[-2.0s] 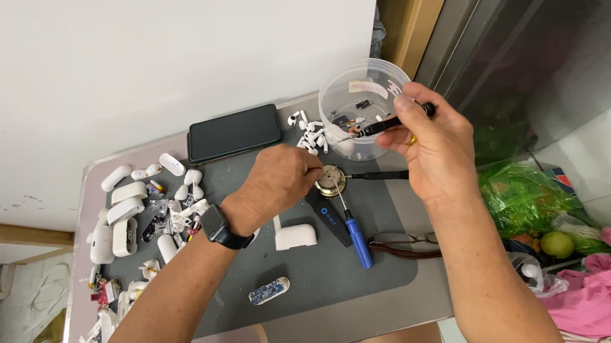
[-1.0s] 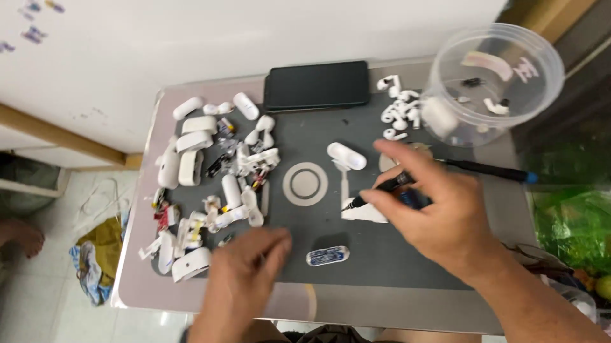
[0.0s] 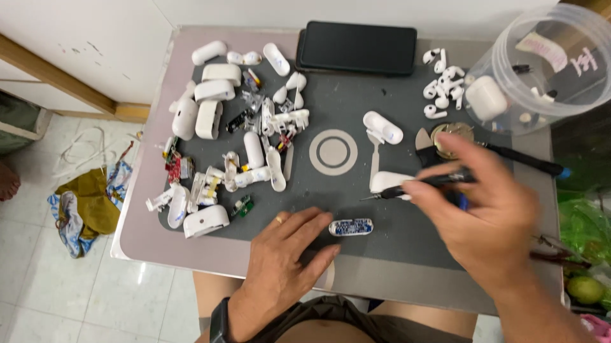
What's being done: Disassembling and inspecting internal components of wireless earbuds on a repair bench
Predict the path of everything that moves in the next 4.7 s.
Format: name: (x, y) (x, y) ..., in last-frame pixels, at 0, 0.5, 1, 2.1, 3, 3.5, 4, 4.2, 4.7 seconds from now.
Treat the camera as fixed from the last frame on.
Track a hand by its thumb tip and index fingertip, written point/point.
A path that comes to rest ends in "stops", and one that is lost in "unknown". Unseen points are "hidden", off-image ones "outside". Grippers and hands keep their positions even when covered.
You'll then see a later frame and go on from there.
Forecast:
black precision screwdriver: (420, 186) (434, 238) (430, 238) (400, 237) (393, 237) stops
left hand: (338, 245)/(329, 216) (355, 241)/(352, 220) (353, 241)/(353, 223) (340, 246)/(338, 221) stops
right hand: (409, 182)/(439, 138) (443, 229)/(471, 207) (436, 230)/(465, 205) (404, 230)/(427, 204) (398, 228)/(423, 204) (401, 230)/(425, 205) stops

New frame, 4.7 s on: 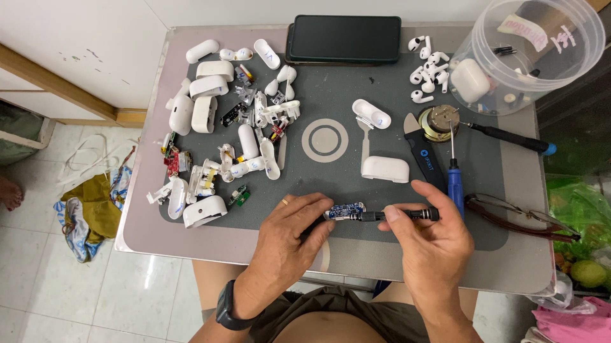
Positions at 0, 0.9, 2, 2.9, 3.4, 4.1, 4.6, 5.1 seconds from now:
black precision screwdriver: (384, 215) (362, 220) hidden hidden hidden hidden hidden hidden
earbud case insert with blue circuit board: (345, 211) (343, 210) (328, 213) hidden hidden hidden hidden hidden
left hand: (332, 221)/(333, 203) (331, 220)/(330, 199) (327, 219)/(331, 201) (317, 222)/(325, 217) (320, 219)/(323, 219) (318, 226)/(314, 216) (317, 225)/(322, 210) (311, 227)/(308, 216)
right hand: (392, 210)/(413, 184) (364, 213)/(362, 194) (320, 220)/(316, 213) (302, 213)/(292, 203) (307, 214)/(300, 206) (314, 205)/(300, 198) (311, 219)/(305, 213) (315, 213)/(304, 214)

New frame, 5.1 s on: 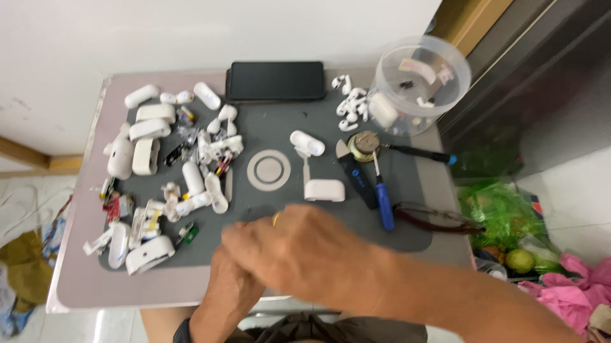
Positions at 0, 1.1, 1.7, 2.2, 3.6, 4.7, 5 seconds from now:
left hand: (266, 255)/(262, 244) (279, 247)/(264, 264) (267, 243)/(261, 250) (262, 248)/(259, 257) (289, 240)/(282, 238) (252, 250)/(264, 234) (254, 249)/(263, 238)
right hand: (254, 240)/(244, 242) (254, 238)/(265, 248) (262, 235)/(235, 245) (256, 233)/(258, 249) (273, 229)/(272, 225) (281, 249)/(277, 263) (285, 249)/(273, 254)

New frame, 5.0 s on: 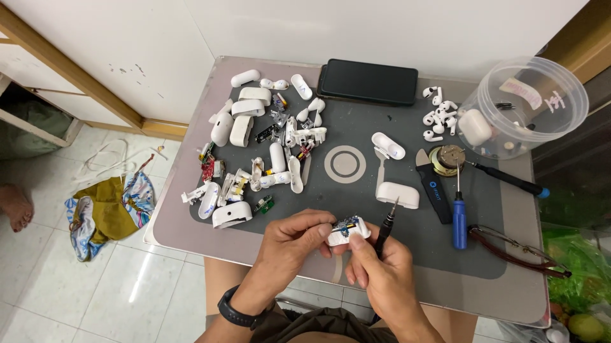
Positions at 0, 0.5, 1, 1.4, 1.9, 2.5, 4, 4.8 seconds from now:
black precision screwdriver: (385, 232) (390, 235) (396, 243) (401, 248) (397, 244) (394, 236) (387, 242) (377, 231)
left hand: (328, 230)/(336, 222) (335, 244)/(339, 221) (336, 245)/(340, 225) (338, 248)/(339, 221) (337, 249)/(338, 227) (340, 249)/(337, 228) (338, 242)/(338, 222) (335, 239)/(336, 222)
right hand: (355, 237)/(340, 240) (360, 242)/(349, 226) (354, 250)/(353, 225) (355, 250)/(358, 226) (358, 247)/(354, 227) (362, 242)/(354, 238) (348, 249)/(354, 221) (352, 243)/(346, 224)

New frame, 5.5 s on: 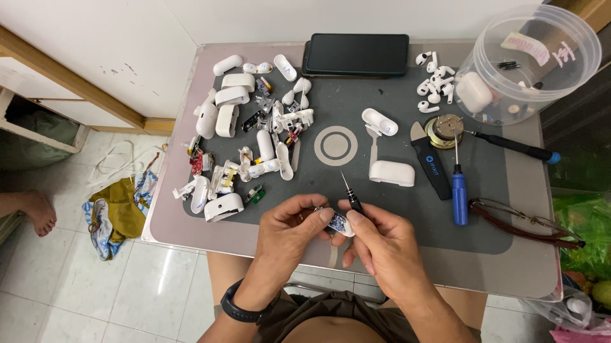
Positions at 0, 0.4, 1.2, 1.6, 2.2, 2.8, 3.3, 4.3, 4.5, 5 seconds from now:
black precision screwdriver: (356, 206) (360, 212) (364, 211) (360, 210) (414, 242) (415, 212) (392, 200) (388, 229) stops
earbud case insert with blue circuit board: (337, 222) (335, 223) (341, 227) (344, 222) (349, 201) (332, 197) (331, 194) (320, 188) (304, 181) (299, 180)
white oval earbud case lid: (380, 122) (380, 122) (380, 122) (380, 122) (380, 122) (380, 122) (380, 122) (374, 117) (373, 112) (356, 216)
left hand: (328, 214)/(327, 203) (328, 212)/(328, 215) (332, 225)/(341, 218) (337, 231)/(336, 221) (341, 208)/(351, 193) (327, 208)/(329, 189) (327, 202)/(324, 177) (321, 197)/(317, 184) (302, 187)/(305, 175) (285, 182)/(300, 171)
right hand: (352, 216)/(338, 204) (346, 230)/(340, 222) (350, 226)/(343, 221) (348, 230)/(342, 227) (402, 249)/(397, 225) (423, 229)/(419, 218) (409, 218)/(411, 213) (401, 130)/(369, 110) (388, 128)/(368, 122) (328, 227)/(336, 211)

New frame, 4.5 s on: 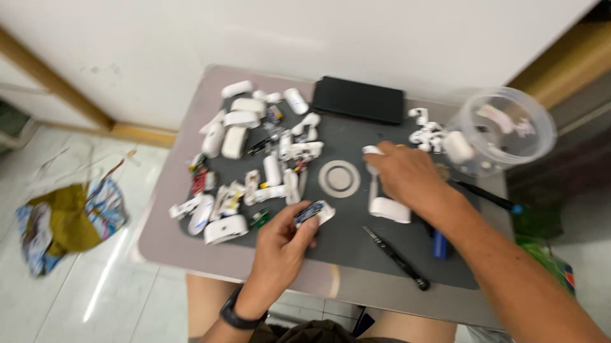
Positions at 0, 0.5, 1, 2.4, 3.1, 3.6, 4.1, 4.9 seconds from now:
earbud case insert with blue circuit board: (314, 213) (312, 212) (327, 226) stops
white oval earbud case lid: (371, 153) (357, 251) (342, 242) (343, 231) stops
left hand: (315, 219)/(314, 208) (300, 214)/(310, 203) (321, 231)/(323, 225) (323, 236)/(323, 220) (323, 234)/(323, 220) (327, 232)/(317, 214) (317, 234)/(315, 212) (324, 237)/(320, 214)
right hand: (388, 171)/(369, 163) (336, 260)/(344, 246) (334, 247)/(332, 237) (333, 239)/(332, 221) (333, 237)/(339, 211) (333, 238)/(337, 221) (332, 238)/(331, 232) (334, 239)/(336, 220)

